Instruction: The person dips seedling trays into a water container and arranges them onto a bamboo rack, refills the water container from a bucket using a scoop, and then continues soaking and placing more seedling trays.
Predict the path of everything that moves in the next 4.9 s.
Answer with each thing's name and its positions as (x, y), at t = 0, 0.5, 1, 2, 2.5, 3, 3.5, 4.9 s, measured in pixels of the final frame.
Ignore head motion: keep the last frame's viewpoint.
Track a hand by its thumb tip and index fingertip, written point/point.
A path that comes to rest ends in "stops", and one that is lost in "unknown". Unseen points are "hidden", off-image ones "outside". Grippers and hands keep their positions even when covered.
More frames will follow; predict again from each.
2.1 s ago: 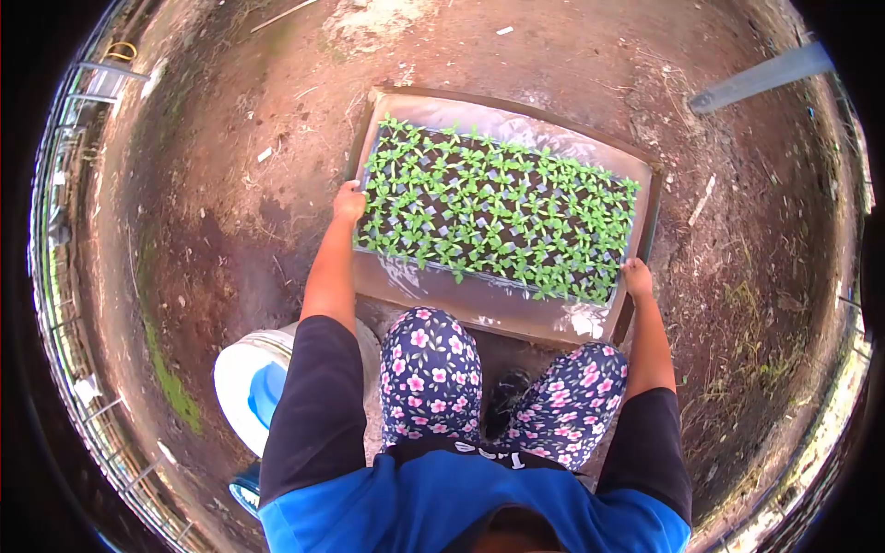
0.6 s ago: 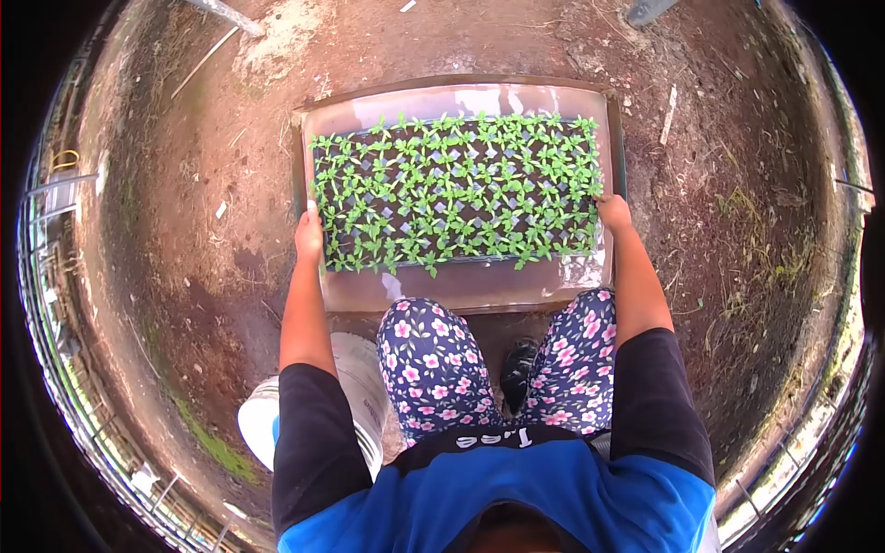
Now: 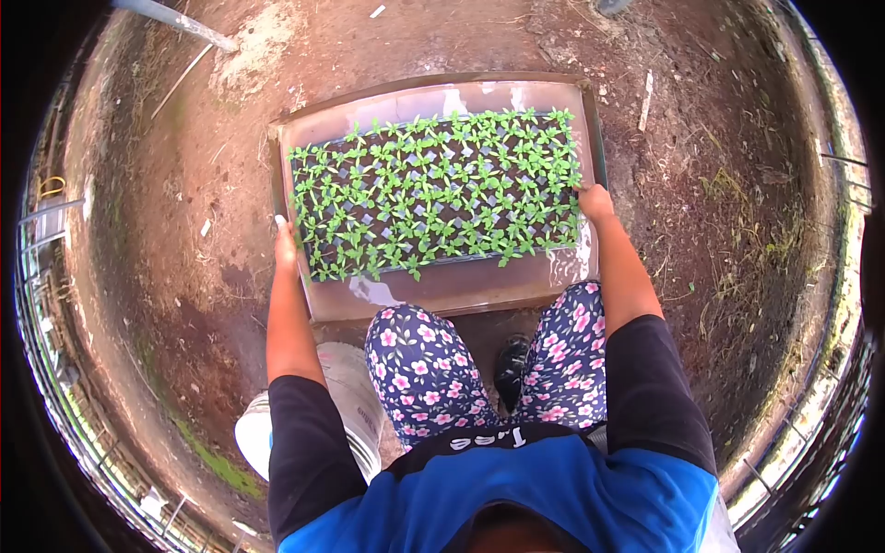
black seedling tray: (436, 194) (432, 194) (546, 203) hidden hidden hidden hidden hidden
left hand: (280, 216)/(293, 222) (304, 212)/(294, 226) (90, 294)/(92, 301) unknown
right hand: (579, 188)/(581, 189) (569, 177)/(572, 182) (834, 208)/(838, 223) unknown

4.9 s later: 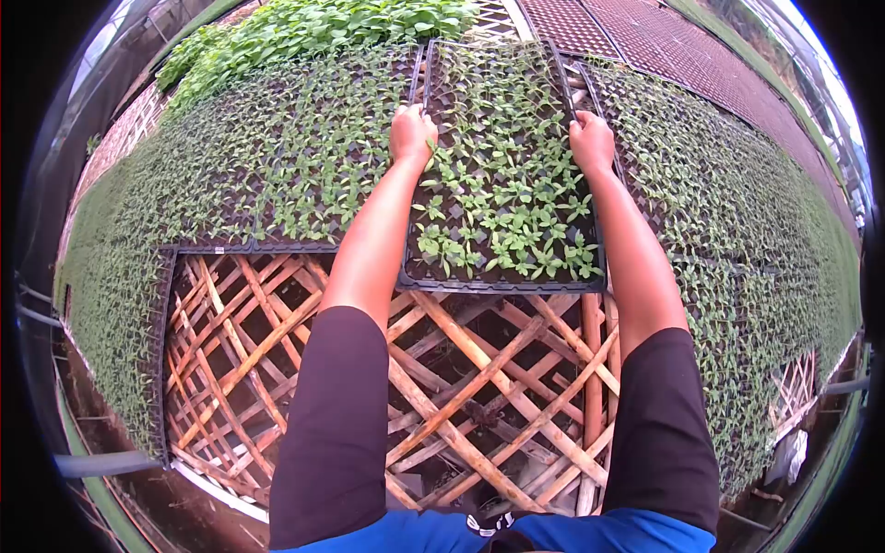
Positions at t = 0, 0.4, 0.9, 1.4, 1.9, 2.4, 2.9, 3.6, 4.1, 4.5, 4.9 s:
black seedling tray: (501, 163) (482, 145) (484, 135) stops
black seedling tray: (705, 353) (705, 353) (705, 353) (705, 353) (730, 374) (781, 238) (471, 397) outside (390, 540) (385, 517) (392, 507)
left hand: (427, 116)/(421, 108) (407, 123)/(401, 111) (429, 334)/(444, 308) (462, 539)/(471, 528) outside outside outside outside outside outside outside
right hand: (574, 123)/(579, 116) (556, 131)/(560, 125) (760, 447)/(765, 431) (675, 527)/(669, 528) (783, 504)/(782, 506) unknown

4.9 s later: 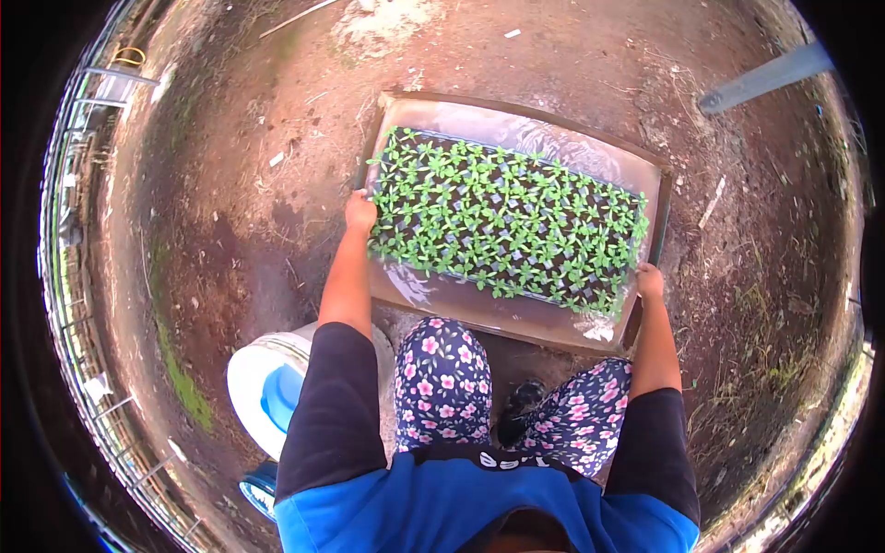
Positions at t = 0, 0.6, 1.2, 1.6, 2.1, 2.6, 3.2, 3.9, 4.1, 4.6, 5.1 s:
black seedling tray: (506, 218) (507, 222) (508, 223) (506, 222) (508, 222) (509, 222) (515, 224) (853, 233) hidden hidden hidden
left hand: (367, 200)/(362, 191) (359, 191)/(358, 192) (362, 186)/(368, 198) (363, 186)/(372, 203) (364, 188)/(370, 199) (363, 185)/(368, 195) (401, 187)/(386, 193) unknown
right hand: (635, 270)/(636, 269) (637, 276)/(635, 270) (631, 279)/(626, 268) (629, 278)/(625, 266) (630, 281)/(623, 266) (630, 277)/(626, 264) (626, 243)/(631, 258) unknown

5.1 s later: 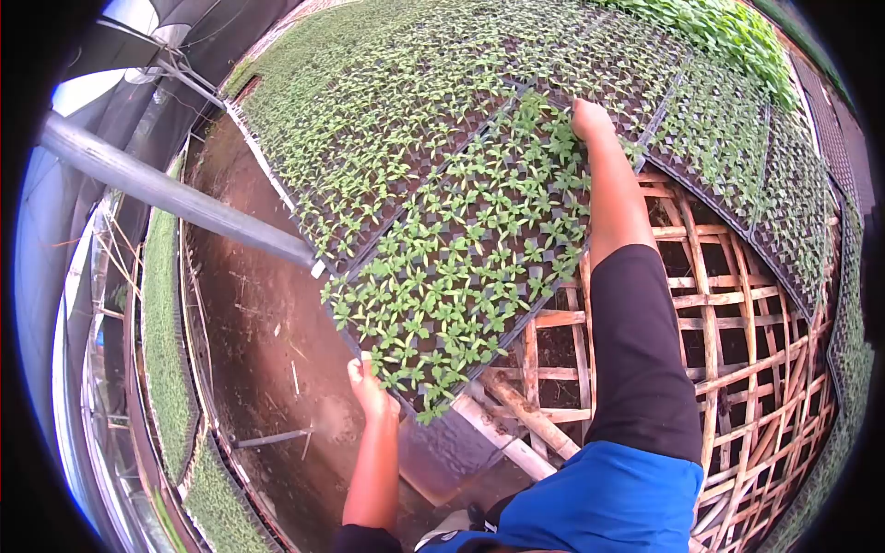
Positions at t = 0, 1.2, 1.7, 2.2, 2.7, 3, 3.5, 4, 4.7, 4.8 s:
black seedling tray: (463, 256) (498, 233) stops
black seedling tray: (846, 304) (846, 304) (846, 304) (846, 304) (846, 304) (856, 312) hidden hidden (716, 448) outside
left hand: (366, 354)/(367, 363) (365, 482)/(366, 474) outside (487, 544)/(483, 541) outside outside outside outside outside outside
right hand: (577, 110)/(577, 106) (669, 539)/(684, 525) outside (815, 473)/(816, 463) (841, 369)/(837, 368) (845, 379)/(843, 380) unknown

